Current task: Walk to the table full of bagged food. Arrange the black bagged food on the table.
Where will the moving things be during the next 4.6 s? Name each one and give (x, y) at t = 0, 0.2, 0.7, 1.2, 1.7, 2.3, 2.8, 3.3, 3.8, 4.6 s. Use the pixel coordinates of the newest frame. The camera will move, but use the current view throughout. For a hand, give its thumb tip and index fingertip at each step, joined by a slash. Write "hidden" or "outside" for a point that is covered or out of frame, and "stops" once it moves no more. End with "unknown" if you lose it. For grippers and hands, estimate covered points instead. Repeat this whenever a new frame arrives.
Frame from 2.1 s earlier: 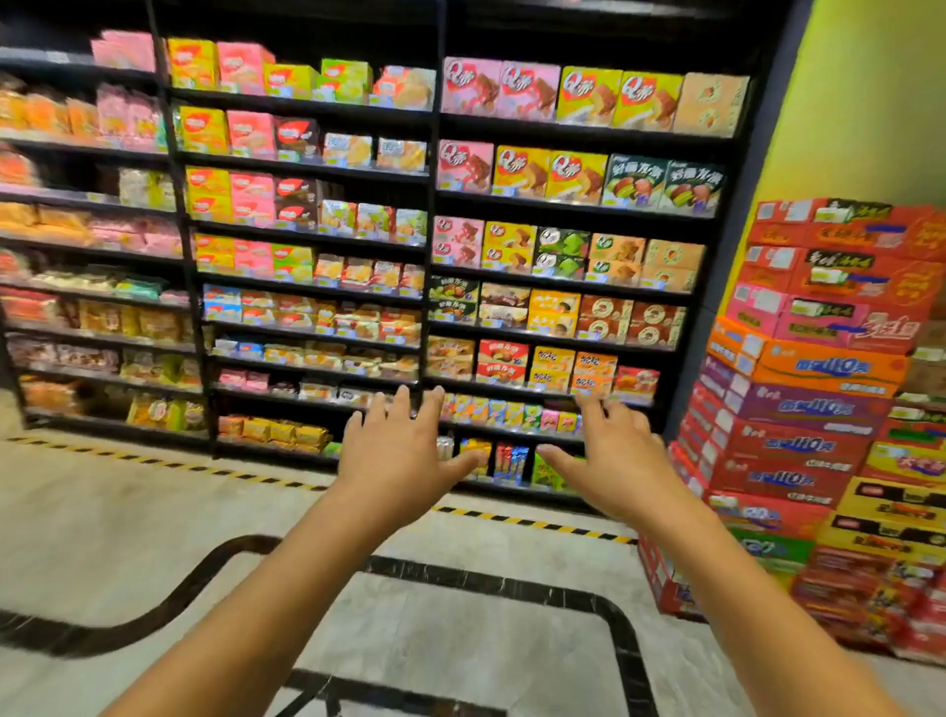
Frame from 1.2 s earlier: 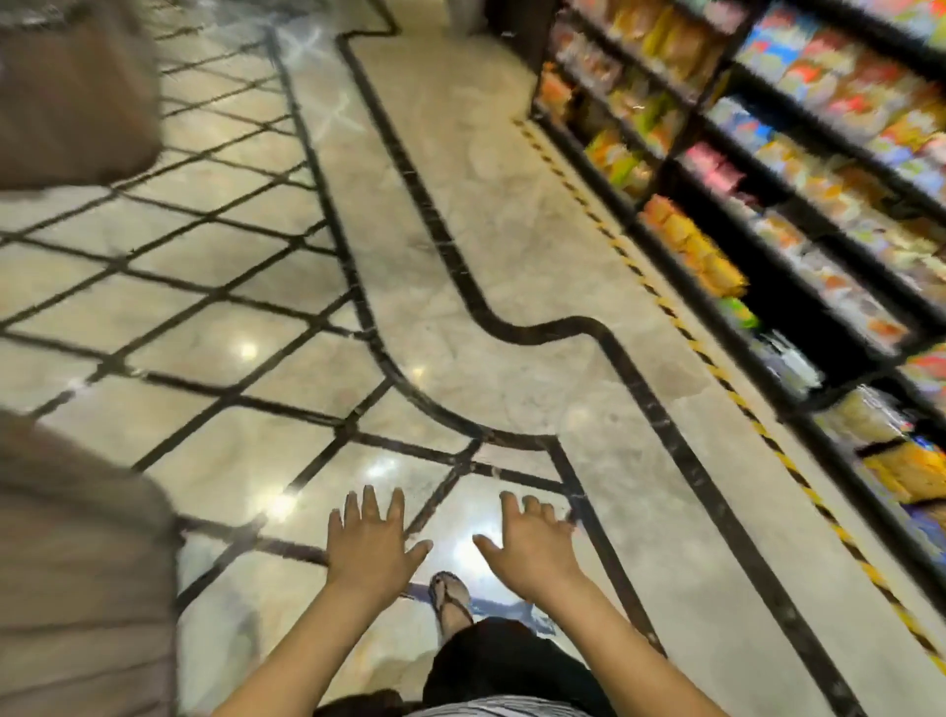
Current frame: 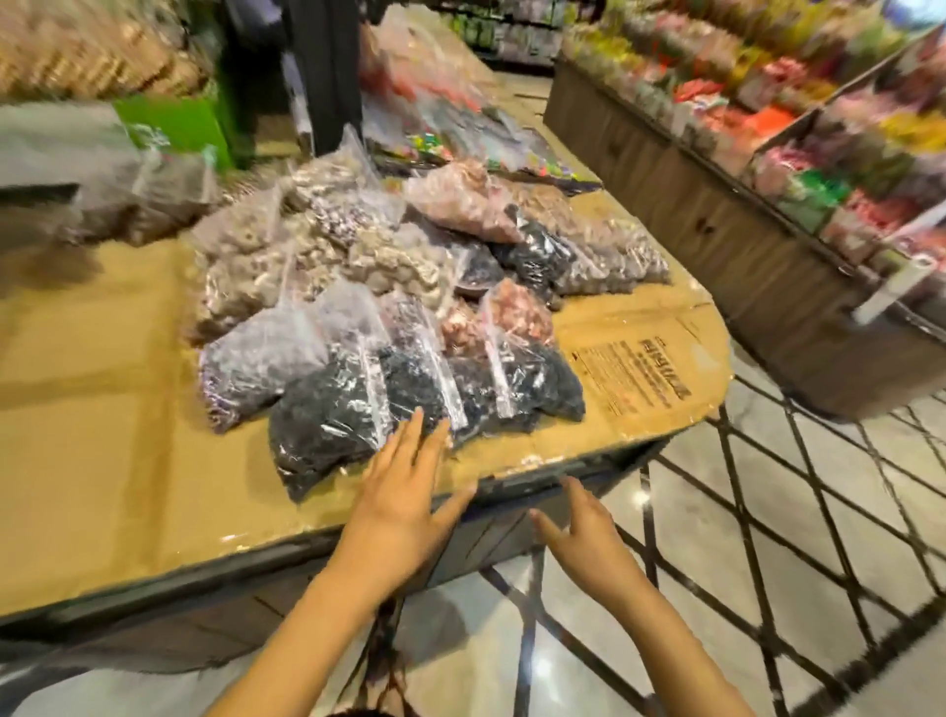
bag of black dried fruit: (537, 254) (537, 254) (537, 254) (537, 254) (537, 244) (550, 258) (570, 278) (564, 287) (573, 299) (587, 369)
bag of black dried fruit: (473, 266) (473, 266) (473, 266) (473, 266) (465, 274) (467, 270) (462, 270) (449, 283) (470, 275) (459, 319)
left hand: (480, 483)/(447, 418) (471, 437)/(438, 368) (511, 298)/(461, 255) (516, 247)/(435, 256) (506, 251)/(439, 265) (510, 253)/(472, 256) (510, 257)/(465, 240) (488, 276)/(491, 301) (501, 191)/(513, 218) (501, 210)/(528, 214)
right hand: (528, 507)/(551, 472) (519, 456)/(541, 423) (561, 328)/(574, 305) (581, 250)/(584, 241) (544, 249)/(557, 241) (563, 253)/(580, 258) (587, 270)/(596, 278) (579, 292)/(588, 293) (591, 301)/(593, 302) (618, 382)/(593, 337)

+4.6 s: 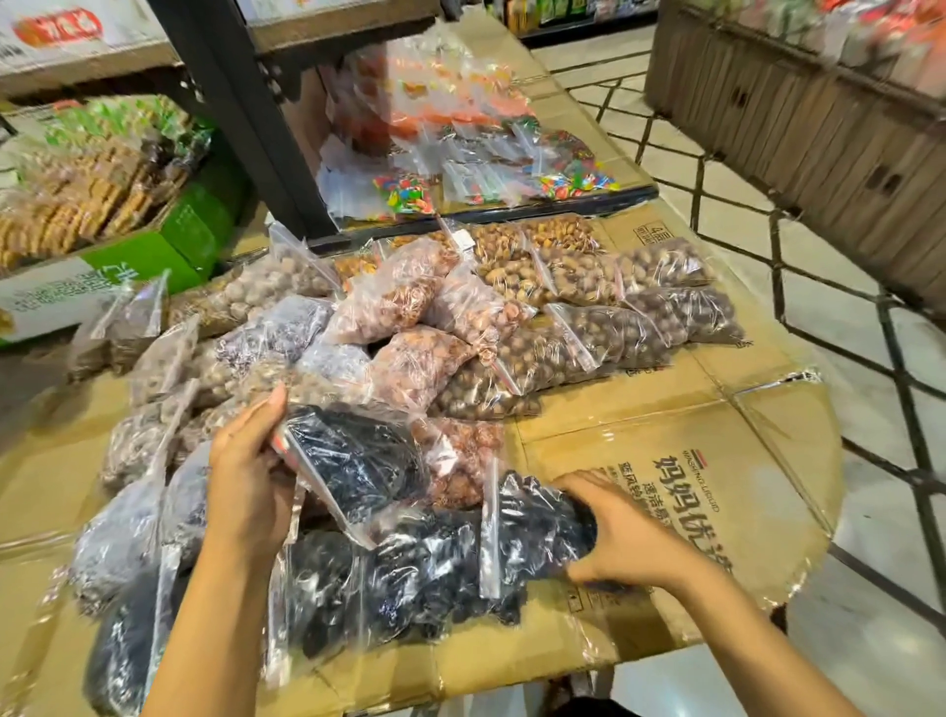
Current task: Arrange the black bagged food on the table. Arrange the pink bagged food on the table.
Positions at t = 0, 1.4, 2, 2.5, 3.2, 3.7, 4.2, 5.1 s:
bag of black dried fruit: (535, 529) (582, 554) stops
bag of black dried fruit: (355, 466) (125, 588) (147, 615) (161, 612) (174, 637) stops
bag of pink dried fruit: (414, 370) (414, 370) (414, 370) (414, 370) (414, 370) (414, 370) (412, 366) (433, 370)
left hand: (280, 387)/(303, 397) outside/(21, 604) (8, 688)/outside outside/(23, 607) outside (273, 413)/(260, 337) (355, 343)/(329, 292) (404, 323)/(370, 297)
right hand: (558, 576)/(538, 487) outside (66, 636)/(183, 547) (85, 630)/(170, 590) (139, 565)/(206, 501) (365, 411)/(423, 364) (393, 350)/(452, 327) (416, 376)/(479, 330)

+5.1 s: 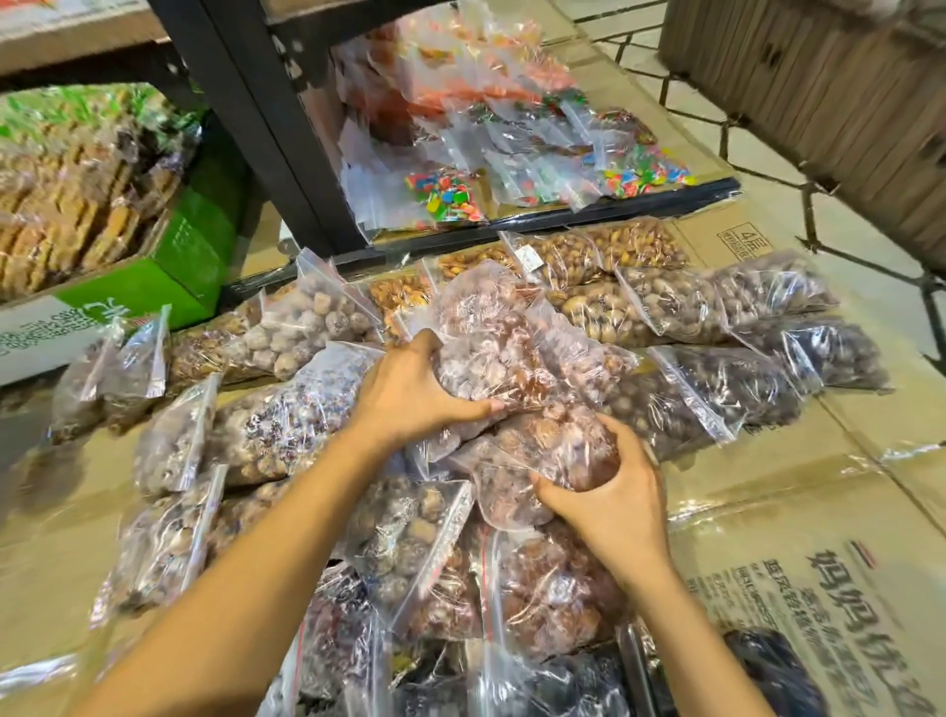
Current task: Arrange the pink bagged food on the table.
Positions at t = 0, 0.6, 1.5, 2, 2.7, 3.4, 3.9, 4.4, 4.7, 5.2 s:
bag of pink dried fruit: (540, 461) (676, 568) (669, 573) stops
bag of pink dried fruit: (488, 362) (507, 446) outside outside outside outside outside outside (437, 586) (775, 467)
left hand: (500, 402)/(445, 359) (537, 502)/(456, 424) outside/(203, 652) outside/(31, 689) outside/(6, 645) outside outside/(57, 652) outside (459, 596)/(432, 557) (648, 440)/(583, 375)
right hand: (528, 480)/(595, 406) (686, 579)/(720, 611) outside outside outside outside/(51, 709) (275, 662)/(280, 638) (332, 695)/(368, 584) outside/(483, 500) (747, 548)/(773, 449)

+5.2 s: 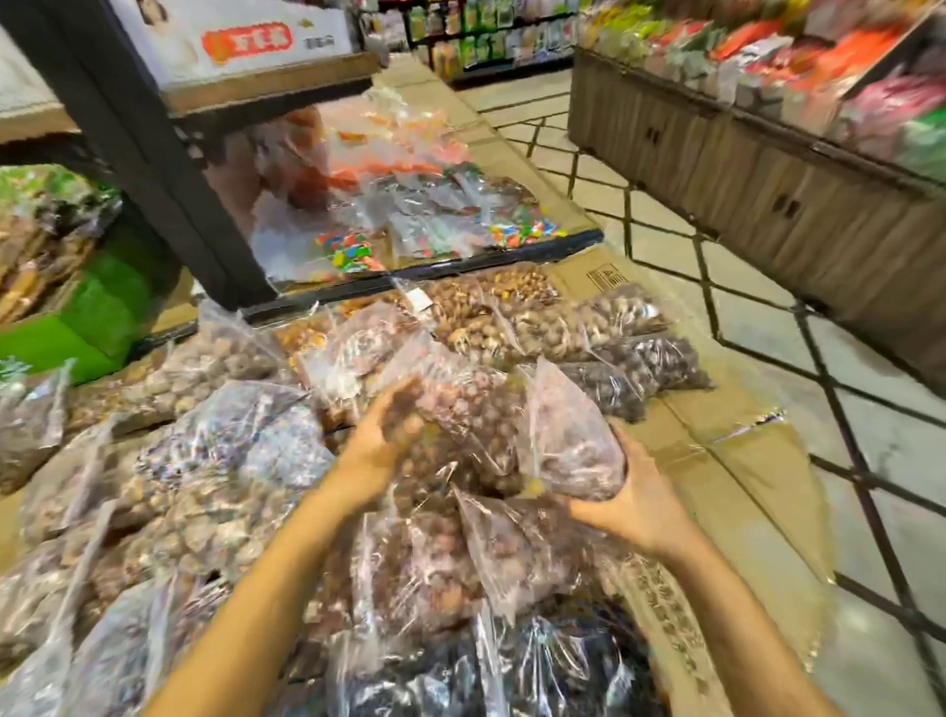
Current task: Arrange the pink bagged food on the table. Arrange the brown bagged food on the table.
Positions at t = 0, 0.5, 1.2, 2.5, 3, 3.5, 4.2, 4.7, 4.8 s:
bag of pink dried fruit: (572, 441) (581, 504) (575, 511) stops
bag of pink dried fruit: (451, 387) (438, 385) (508, 392) (743, 487) (646, 479) (642, 471) stops
bag of pink dried fruit: (359, 347) (359, 347) (359, 347) (359, 347) (359, 347) (359, 347) (359, 347) (360, 340) (365, 328)
bag of round brown dried fruit: (207, 532) (207, 532) (207, 532) (207, 532) (207, 532) (207, 532) (207, 532) (236, 535) (229, 544)
left hand: (433, 416)/(423, 381) (446, 365)/(447, 396) (522, 395)/(484, 441) (714, 448)/(752, 491) (631, 473)/(607, 491) (701, 414)/(655, 464) (475, 349)/(426, 406) (307, 477)/(326, 554) (299, 494)/(325, 567)
right hand: (554, 510)/(569, 426) (580, 557)/(580, 458) (598, 539)/(613, 443) (837, 473)/(786, 473) (735, 448)/(719, 431) (686, 333)/(645, 315) (441, 288)/(410, 274) (362, 332)/(360, 345) (369, 320)/(372, 335)

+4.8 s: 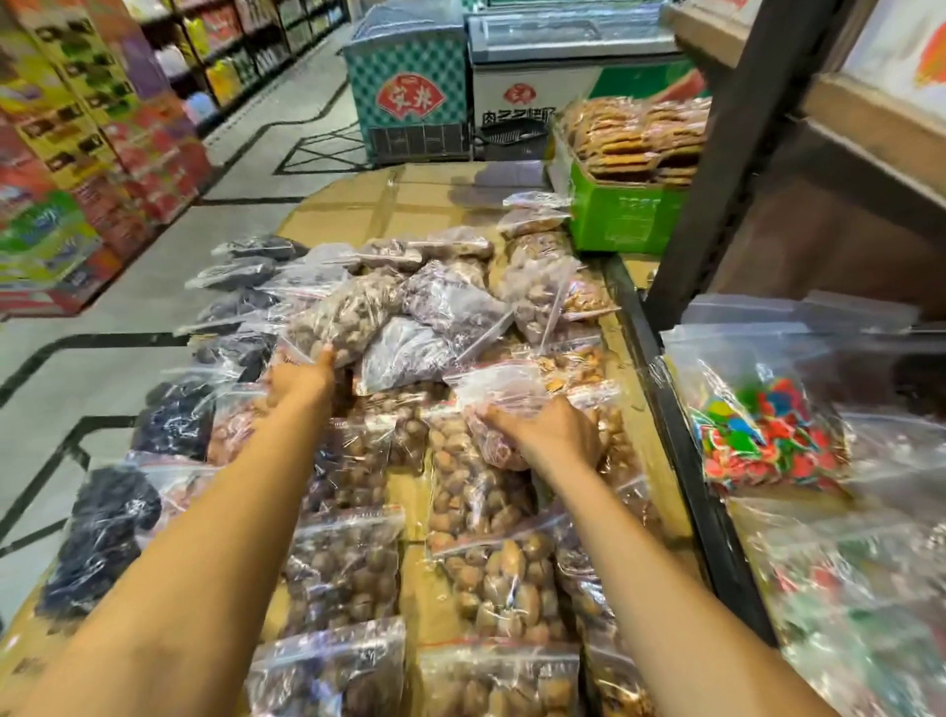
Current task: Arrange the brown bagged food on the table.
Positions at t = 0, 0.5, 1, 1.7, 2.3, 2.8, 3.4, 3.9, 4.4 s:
bag of pink dried fruit: (503, 411) (485, 425) outside outside outside stops
bag of round brown dried fruit: (343, 316) (293, 396) outside outside outside (96, 332) (222, 214) (337, 176) (400, 175)
left hand: (328, 343)/(287, 368) (220, 359)/(191, 379) outside outside outside (11, 267)/(53, 258) (171, 199)/(212, 161) (298, 133)/(333, 145) (372, 150)/(407, 141)
right hand: (477, 401)/(527, 434) (469, 419)/(506, 448) outside outside outside (39, 281)/(44, 278) (190, 159)/(199, 168) (332, 173)/(349, 193) (347, 193)/(336, 216)

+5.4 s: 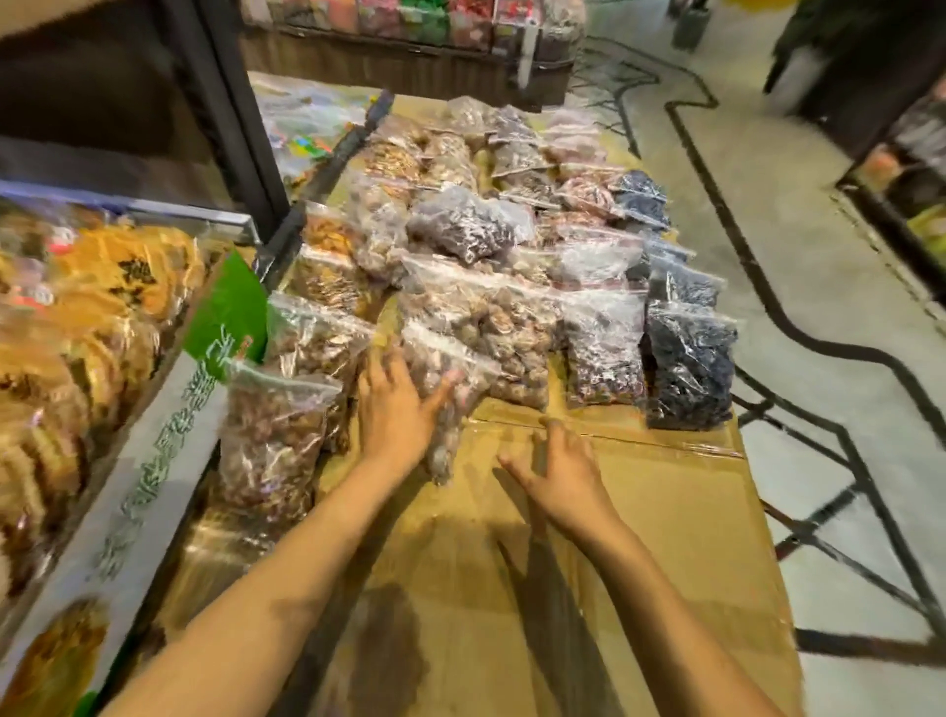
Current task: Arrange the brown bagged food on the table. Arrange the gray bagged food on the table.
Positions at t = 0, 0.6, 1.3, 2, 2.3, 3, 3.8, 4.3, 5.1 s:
bag of round brown dried fruit: (443, 392) (424, 453) stops
bag of round brown dried fruit: (377, 225) (376, 227) (465, 371) (525, 412) stops
bag of gray dried fruit: (461, 225) (461, 225) (461, 225) (461, 225) (461, 225) (461, 225) (461, 225) (464, 219) (587, 159)
bag of gray dried fruit: (510, 222) (510, 222) (510, 222) (510, 222) (510, 222) (510, 222) (510, 222) (496, 219) (615, 101)
left hand: (454, 370)/(388, 330) (384, 245)/(360, 264) (401, 401)/(405, 370) (487, 476)/(404, 427) (676, 510)/(592, 464) (654, 343)/(587, 325) (615, 222)/(564, 230) (479, 199)/(436, 233) (605, 167)/(595, 155)
right hand: (503, 452)/(545, 418) (534, 435)/(577, 418) (454, 370)/(459, 365) (568, 456)/(612, 421) (806, 530)/(814, 452) (743, 311)/(725, 280) (629, 187)/(607, 166) (523, 220)/(498, 204) (590, 71)/(617, 76)

